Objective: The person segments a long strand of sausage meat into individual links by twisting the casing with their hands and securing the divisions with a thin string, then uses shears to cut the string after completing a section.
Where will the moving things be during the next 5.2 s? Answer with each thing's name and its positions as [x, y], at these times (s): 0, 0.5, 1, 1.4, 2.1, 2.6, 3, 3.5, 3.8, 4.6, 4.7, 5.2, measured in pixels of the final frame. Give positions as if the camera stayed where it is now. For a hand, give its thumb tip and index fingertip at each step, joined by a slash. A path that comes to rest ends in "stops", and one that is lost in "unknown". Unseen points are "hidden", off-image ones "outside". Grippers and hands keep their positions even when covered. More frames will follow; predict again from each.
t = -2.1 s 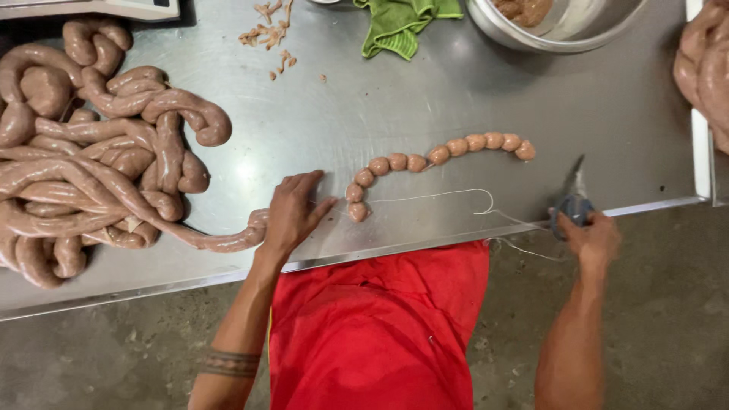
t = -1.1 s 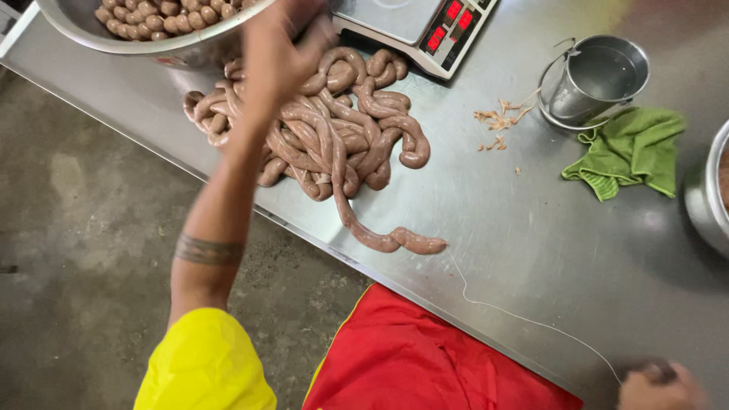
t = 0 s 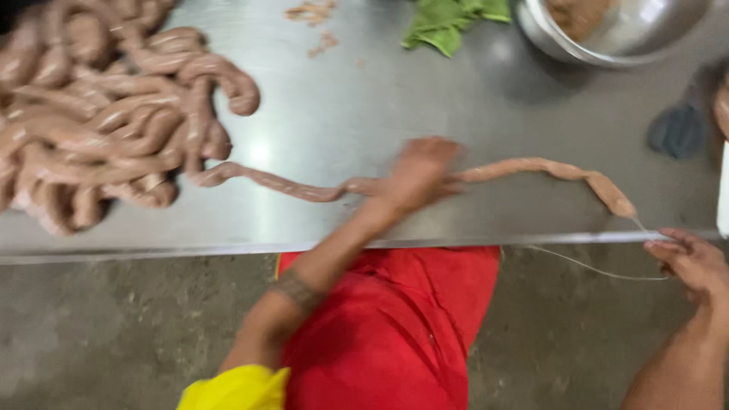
long sausage strand: [456, 179] [447, 181] [379, 109] [382, 99] [393, 111] [402, 111] [383, 104] [368, 106] [358, 105] [380, 168] [386, 157] [378, 157]
thin white string: [632, 277] [574, 268] [510, 258] [460, 250] [503, 239] [500, 231] [454, 210] [488, 234] [500, 241] [514, 216] [515, 211] [521, 175]
left hand: [457, 191]/[461, 153] [286, 210]/[281, 193] [147, 198]/[123, 160] [413, 236]/[442, 230] [465, 206]/[464, 212] [443, 202]/[443, 199] [443, 208]/[429, 190] [446, 215]/[439, 213] [359, 166]/[349, 141] [240, 190]/[237, 211] [279, 203]/[262, 193] [297, 203]/[296, 190]
right hand: [649, 250]/[665, 237] [581, 185]/[595, 181] [505, 191]/[517, 169] [457, 294]/[449, 292] [499, 281]/[506, 255] [519, 266]/[507, 254] [450, 228]/[455, 202] [525, 270]/[513, 256] [568, 269]/[555, 275] [506, 172]/[505, 162] [526, 176]/[528, 156] [305, 170]/[305, 141]

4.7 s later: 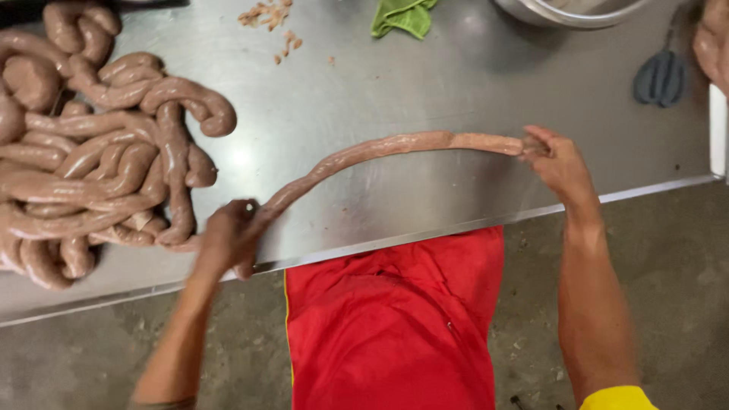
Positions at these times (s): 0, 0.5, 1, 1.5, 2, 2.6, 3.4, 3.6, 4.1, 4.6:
long sausage strand: [376, 148] [368, 148] [412, 140] [383, 136] [382, 138] [382, 143] [371, 150] [366, 151] [366, 143] [367, 154]
thin white string: [520, 196] [524, 161] [524, 161] [524, 161] [524, 161] [563, 148] [551, 186] [546, 205] [520, 244] [530, 156]
left hand: [270, 214]/[252, 204] [290, 208]/[287, 196] [299, 184]/[293, 182] [345, 177]/[333, 150] [360, 168]/[351, 146] [482, 136]/[486, 120] [468, 125]/[473, 96] [466, 120]/[465, 105] [453, 138]/[472, 136] [450, 132]/[456, 85]
right hand: [528, 149]/[529, 126] [292, 176]/[287, 143] [507, 145]/[519, 121] [340, 157]/[338, 122] [496, 127]/[510, 100] [541, 194]/[566, 171] [460, 164]/[478, 130] [462, 212]/[489, 168] [583, 364]/[570, 358] [516, 156]/[541, 128]

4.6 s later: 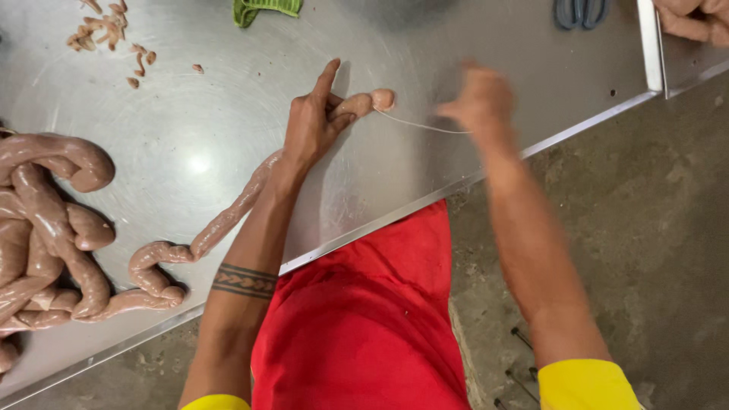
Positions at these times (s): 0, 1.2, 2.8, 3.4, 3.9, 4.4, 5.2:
long sausage strand: [276, 163] [261, 182] [270, 192] [255, 203] [256, 200] [255, 217] [264, 202]
thin white string: [431, 128] [457, 130] [430, 224] [375, 178] [417, 253] [373, 174] [400, 221]
left hand: [351, 117]/[339, 64] [332, 140]/[342, 100] [331, 137]/[325, 115] [314, 165]/[284, 121] [318, 171]/[324, 154] [302, 191]/[263, 148] [305, 197]/[317, 178]
right hand: [438, 117]/[453, 80] [563, 148]/[579, 131] [520, 315]/[508, 304] [382, 150]/[390, 117] [509, 337]/[496, 325] [403, 151]/[419, 125] [508, 234]/[510, 215]

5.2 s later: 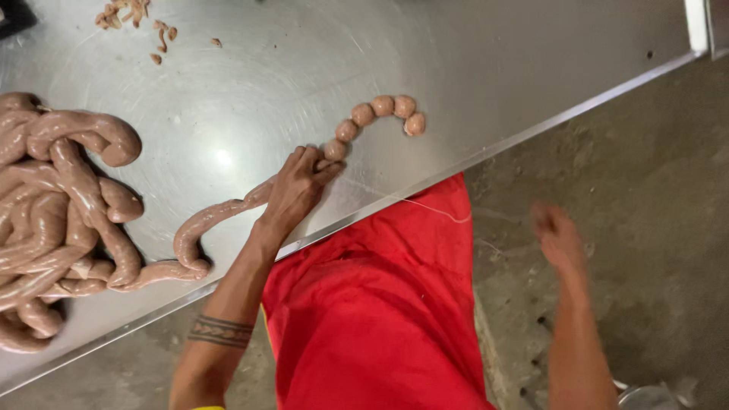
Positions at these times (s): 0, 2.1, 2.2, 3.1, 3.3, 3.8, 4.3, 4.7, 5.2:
long sausage strand: [290, 177] [314, 149] [314, 148] [314, 162] [311, 161] [319, 162] [300, 169] [296, 160] [324, 130]
thin white string: [421, 205] [442, 129] [481, 114] [432, 140] [466, 168] [480, 221] [414, 156] stops
left hand: [328, 174]/[340, 155] [356, 126]/[342, 91] [355, 113]/[340, 86] [355, 117]/[338, 112] [347, 106]/[343, 108] [370, 120]/[357, 94] [192, 279]/[174, 289] [90, 264]/[97, 257] [241, 221]/[215, 206]
right hand: [535, 222]/[538, 203] [467, 106]/[492, 76] [424, 119]/[422, 93] [467, 118]/[492, 82] [379, 171]/[366, 146] [573, 296]/[564, 289] [521, 139]/[526, 132] [465, 58]/[461, 36] [285, 162]/[275, 132]

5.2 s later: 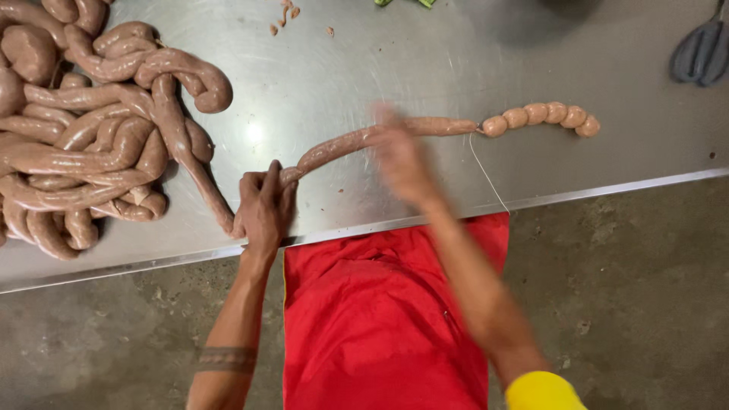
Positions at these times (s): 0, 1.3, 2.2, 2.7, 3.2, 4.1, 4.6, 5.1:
long sausage strand: [399, 129] [393, 87] [438, 82] [436, 94] [436, 90] [418, 103] [423, 83] [422, 96]
thin white string: [486, 174] hidden [497, 153] [522, 220] [529, 132] [541, 164] [455, 170] [512, 191]
left hand: [292, 191]/[272, 169] [298, 196]/[281, 174] [341, 171]/[326, 135] [452, 101]/[480, 90] [452, 103]/[463, 55] [423, 118]/[458, 87] [425, 93]/[419, 77] [410, 124]/[435, 108]
right hand: [371, 147]/[369, 116] [422, 114]/[427, 78] [506, 194]/[526, 181] [599, 359]/[592, 343] [545, 114]/[570, 91] [683, 233]/[700, 224] [473, 239]/[473, 205] [627, 300]/[654, 297]

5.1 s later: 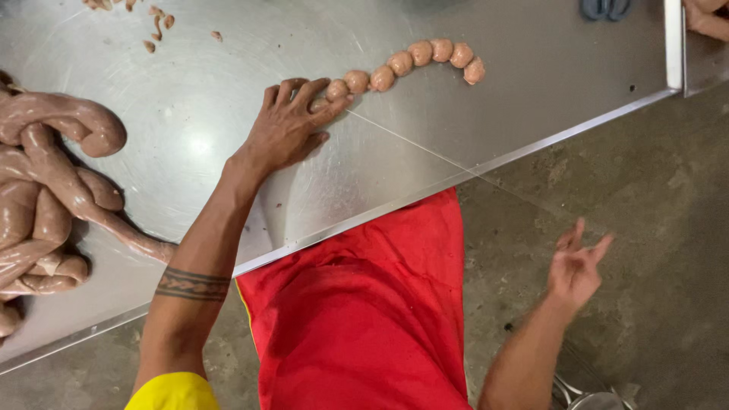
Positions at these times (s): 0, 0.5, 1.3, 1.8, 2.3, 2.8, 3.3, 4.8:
long sausage strand: [325, 99] [319, 96] [320, 114] [307, 102] [310, 119] [302, 111] [300, 118] [316, 121]
thin white string: [456, 164] [402, 192] [414, 133] [425, 230] [427, 140] [412, 219] [441, 143] [399, 204]
left hand: [321, 131]/[341, 110] [309, 111]/[298, 90] [295, 147]/[250, 95] [288, 132]/[287, 117] [278, 166]/[227, 120] [265, 151]/[252, 134] [266, 184]/[239, 145] [258, 182]/[260, 178]
right hand: [582, 249]/[608, 238] [368, 234]/[371, 188] [451, 95]/[477, 89] [553, 313]/[541, 317] [527, 99]/[549, 76] [512, 301]/[501, 277] [587, 157]/[609, 138] [290, 210]/[263, 166]

